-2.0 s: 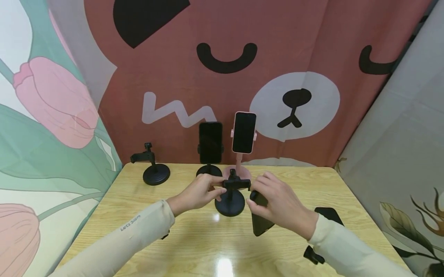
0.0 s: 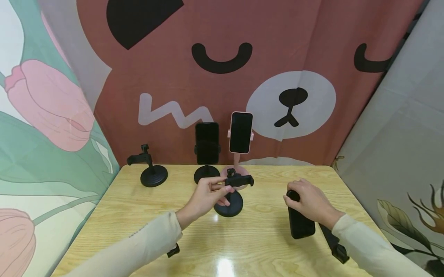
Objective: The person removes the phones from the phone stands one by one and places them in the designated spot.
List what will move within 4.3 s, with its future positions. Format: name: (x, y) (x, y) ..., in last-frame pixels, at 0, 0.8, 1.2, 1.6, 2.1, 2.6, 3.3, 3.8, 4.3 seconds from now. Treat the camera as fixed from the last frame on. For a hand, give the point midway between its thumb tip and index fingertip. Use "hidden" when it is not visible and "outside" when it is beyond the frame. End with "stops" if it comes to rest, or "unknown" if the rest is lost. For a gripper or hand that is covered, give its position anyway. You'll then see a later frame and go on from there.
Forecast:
black smartphone: (300, 215) (303, 216) (306, 218) (308, 220) (308, 221) (308, 222) (310, 225) (309, 226) (310, 228)
black phone stand: (230, 193) (229, 193) (228, 194) (225, 197) (217, 199) (207, 195) (193, 189) (184, 180) (179, 173)
left hand: (233, 183) (229, 182) (226, 180) (221, 180) (214, 180) (202, 175) (183, 167) (172, 159) (168, 149)
right hand: (290, 199) (292, 199) (294, 201) (296, 202) (296, 203) (295, 204) (297, 206) stops

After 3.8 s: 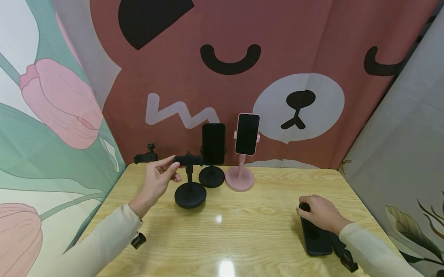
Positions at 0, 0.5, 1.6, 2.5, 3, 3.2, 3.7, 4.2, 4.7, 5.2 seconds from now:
black phone stand: (190, 180) (185, 173) (184, 167) stops
left hand: (179, 159) (175, 149) (179, 146) (173, 149) (173, 150) (173, 150) (172, 151) stops

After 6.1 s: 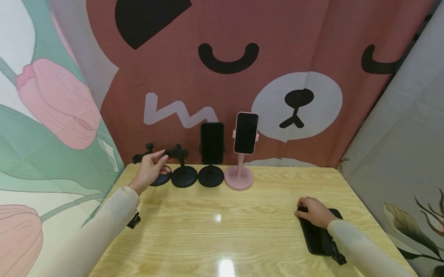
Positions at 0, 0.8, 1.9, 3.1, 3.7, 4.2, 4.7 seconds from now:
left hand: (168, 152) (168, 153) (178, 168) (196, 166) (200, 161) (202, 159) (202, 156)
right hand: (298, 213) (298, 213) (289, 201) (258, 196) (248, 190) (239, 178) (232, 168)

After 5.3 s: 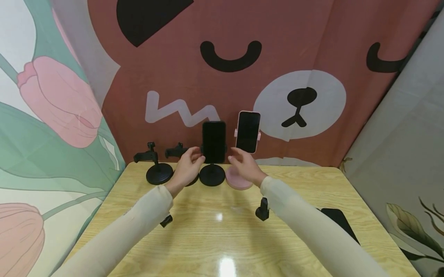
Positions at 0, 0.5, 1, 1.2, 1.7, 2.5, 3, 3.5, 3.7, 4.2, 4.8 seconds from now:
black smartphone: (214, 142) (214, 142) (214, 142) (214, 142) (214, 142) (216, 144) (221, 150) (228, 163) (230, 169) (238, 178) (244, 181)
black phone stand: (212, 165) (212, 165) (212, 165) (212, 165) (212, 165) (214, 170) (221, 176) (226, 190) (230, 196) (235, 203) (236, 204)
left hand: (204, 151) (205, 145) (203, 145) (204, 144) (204, 145) (205, 146) (210, 152) (216, 167) (219, 173) (228, 183) (232, 185)
right hand: (232, 152) (230, 147) (228, 146) (228, 145) (227, 145) (229, 147) (236, 154) (242, 167) (245, 173) (255, 181) (259, 185)

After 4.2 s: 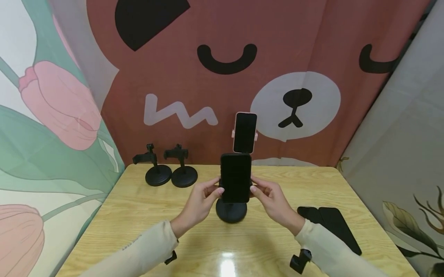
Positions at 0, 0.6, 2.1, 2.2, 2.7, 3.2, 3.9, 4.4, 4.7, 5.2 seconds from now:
right hand: (251, 181) (256, 185) (258, 176) (260, 171) (255, 154) (237, 154) (230, 159) stops

